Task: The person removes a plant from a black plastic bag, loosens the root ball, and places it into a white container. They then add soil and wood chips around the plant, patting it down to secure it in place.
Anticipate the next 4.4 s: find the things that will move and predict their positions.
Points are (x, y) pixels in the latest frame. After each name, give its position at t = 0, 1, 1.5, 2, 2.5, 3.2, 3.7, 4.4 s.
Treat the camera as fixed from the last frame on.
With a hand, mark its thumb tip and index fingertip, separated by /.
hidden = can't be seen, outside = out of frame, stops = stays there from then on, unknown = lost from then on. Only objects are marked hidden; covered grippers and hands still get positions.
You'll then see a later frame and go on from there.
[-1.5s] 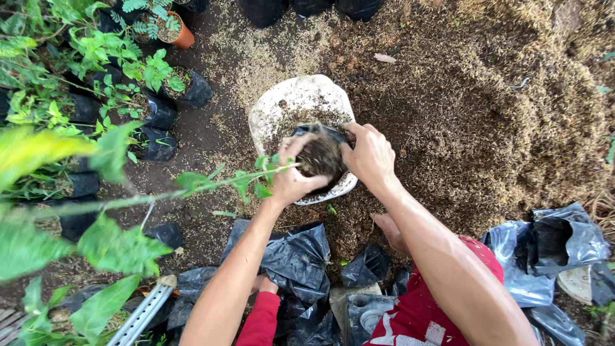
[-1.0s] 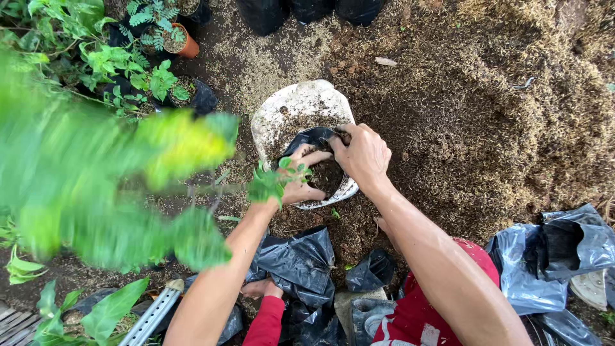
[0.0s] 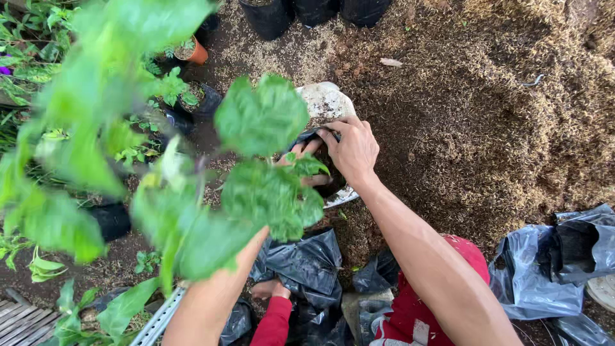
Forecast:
leafy green plant with root ball: (211, 168) (372, 149) (393, 150) (276, 133) (258, 163) (238, 195) (243, 124) (239, 168)
black plastic grow bag: (317, 161) hidden hidden (331, 186) (345, 146) (328, 152) (331, 185) (325, 166)
left hand: (320, 166)/(318, 143) (313, 179)/(320, 159) (328, 162)/(329, 143) (332, 158)/(332, 140) (323, 168)/(321, 152) (320, 174)/(320, 159) (319, 162)/(320, 147) (290, 208)/(282, 196)
right hand: (323, 134)/(329, 128) (349, 141)/(347, 130) (348, 168)/(344, 161) (340, 160)/(342, 159) (333, 164)/(340, 150) (341, 167)/(337, 159) (343, 165)/(350, 164) (341, 149)/(351, 132)

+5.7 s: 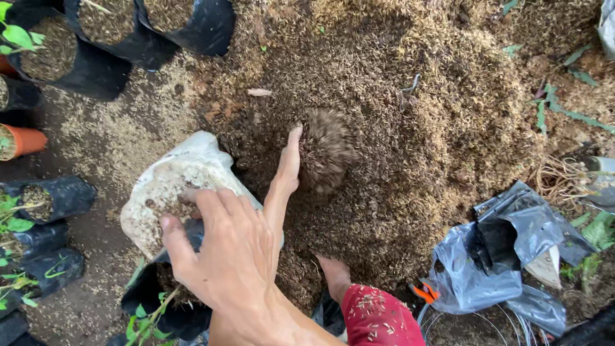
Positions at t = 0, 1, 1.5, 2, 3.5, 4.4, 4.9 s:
black plastic grow bag: (171, 288) (177, 281) (175, 280) (177, 283) (188, 275) stops
soil and wood chip mix: (332, 149) (331, 138) (344, 119) (351, 128) (365, 140) (362, 149) (357, 149)
left hand: (306, 110)/(299, 116) (317, 133)/(291, 143) (303, 62)/(290, 72) (385, 148)/(326, 120) (343, 185)/(305, 186) (329, 182)/(314, 192) (326, 183)/(315, 191)
right hand: (169, 219)/(188, 195) (196, 213)/(214, 191) (197, 207)/(216, 185) (213, 200)/(232, 179) (460, 124)/(520, 129) (432, 112)/(498, 112) (414, 130)/(464, 129)

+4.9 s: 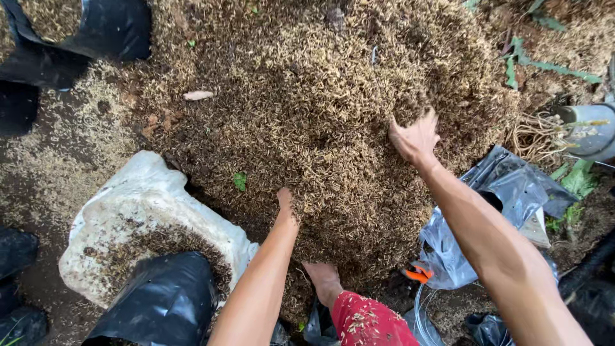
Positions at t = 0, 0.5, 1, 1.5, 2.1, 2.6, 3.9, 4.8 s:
soil and wood chip mix: (322, 130) (357, 134) (326, 127) (329, 132) (353, 142) (335, 135) (307, 197) (320, 127)
left hand: (297, 172)/(289, 182) (292, 171)/(290, 178) (287, 172)/(291, 175) (285, 165)/(297, 162) (282, 171)/(296, 163) (280, 167)/(297, 154) (266, 186)/(302, 174) (232, 90)/(235, 76)
right hand: (376, 99)/(429, 89) (398, 102)/(386, 119) (379, 67)/(419, 86) (406, 125)/(441, 114) (394, 131)/(392, 141) (321, 221)/(394, 162) (354, 221)/(362, 212) (358, 181)/(367, 197)

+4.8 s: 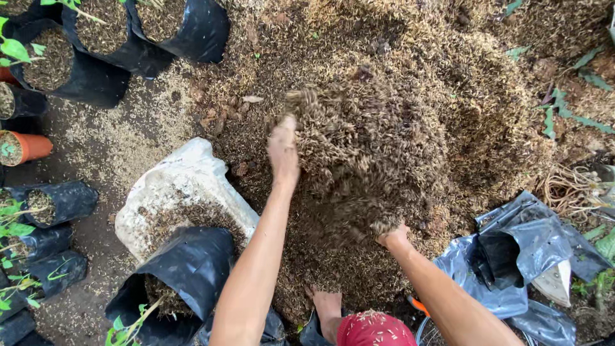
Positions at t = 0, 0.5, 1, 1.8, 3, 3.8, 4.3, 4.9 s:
soil and wood chip mix: (356, 144) (359, 144) (340, 125) (383, 133) (378, 147) (364, 132) (356, 146) (358, 165)
left hand: (288, 101)/(291, 90) (296, 75)/(279, 90) (305, 15)/(280, 28) (383, 28)/(318, 26) (386, 54)/(383, 46) (304, 90)/(276, 94) (313, 129)/(322, 131) (308, 178)/(302, 175)
right hand: (383, 201)/(388, 218) (407, 204)/(386, 209) (409, 209)/(383, 210) (411, 214)/(382, 211) (412, 209)/(375, 194) (409, 202)/(373, 191) (400, 196)/(372, 194) (394, 195)/(374, 198)

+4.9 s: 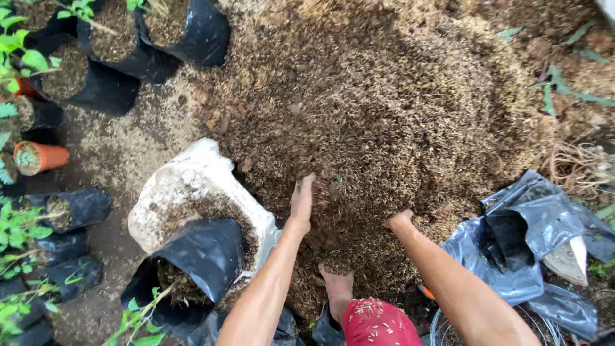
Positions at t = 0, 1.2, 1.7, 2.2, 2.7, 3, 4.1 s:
leafy green plant with root ball: (139, 315) (139, 315) (139, 315) (139, 315) (139, 315) (139, 315) outside
soil and wood chip mix: (360, 154) (423, 153) (360, 144) (360, 144) (358, 157) (319, 189) (86, 282)
left hand: (311, 166)/(306, 167) (384, 168)/(376, 104) (318, 214)/(315, 206) (372, 187)/(331, 135) (379, 175)/(354, 139) (353, 191)/(333, 164) (128, 271)/(129, 234)
right hand: (399, 182)/(379, 188) (391, 191)/(399, 122) (404, 176)/(401, 175) (414, 166)/(431, 153) (408, 152)/(409, 136) (304, 168)/(299, 155) outside/(122, 315)

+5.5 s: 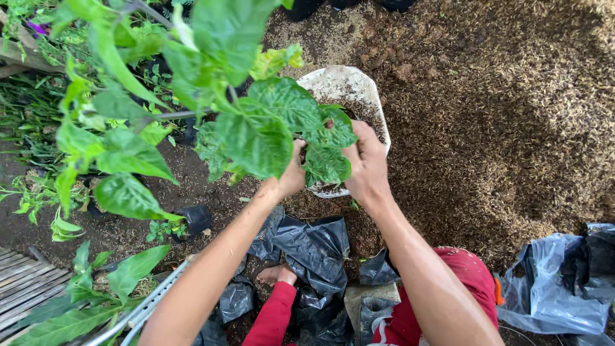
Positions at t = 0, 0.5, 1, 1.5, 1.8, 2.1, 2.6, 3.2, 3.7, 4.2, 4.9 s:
leafy green plant with root ball: (240, 125) (370, 129) (370, 129) (370, 129) (370, 129) (249, 120) (247, 196) (236, 194) (224, 124) (236, 131) (246, 107)
black plastic grow bag: (327, 144) (335, 147) (345, 147) (346, 146) (338, 145) (343, 145) (343, 145) (343, 145) (335, 144) stops
soil and wood chip mix: (490, 125) (490, 125) (490, 125) (464, 164) (380, 227) (261, 187) (342, 125) (506, 121) stops
left hand: (313, 161)/(317, 144) (331, 196)/(328, 186) (490, 202)/(462, 157) (472, 182)/(460, 158) (387, 213)/(386, 203) (265, 183)/(261, 163) (329, 143)/(350, 128) (338, 145)/(357, 139) (304, 161)/(306, 148) (320, 180)/(314, 171) (384, 170)/(371, 152)
right hand: (342, 137)/(338, 124) (346, 146)/(352, 131) (360, 137)/(369, 119) (381, 132)/(386, 117) (361, 144)/(353, 119) (321, 165)/(316, 134) (312, 174)/(314, 148) (312, 174)/(316, 147) (358, 142)/(357, 118) (364, 149)/(361, 132) (385, 127)/(379, 132)

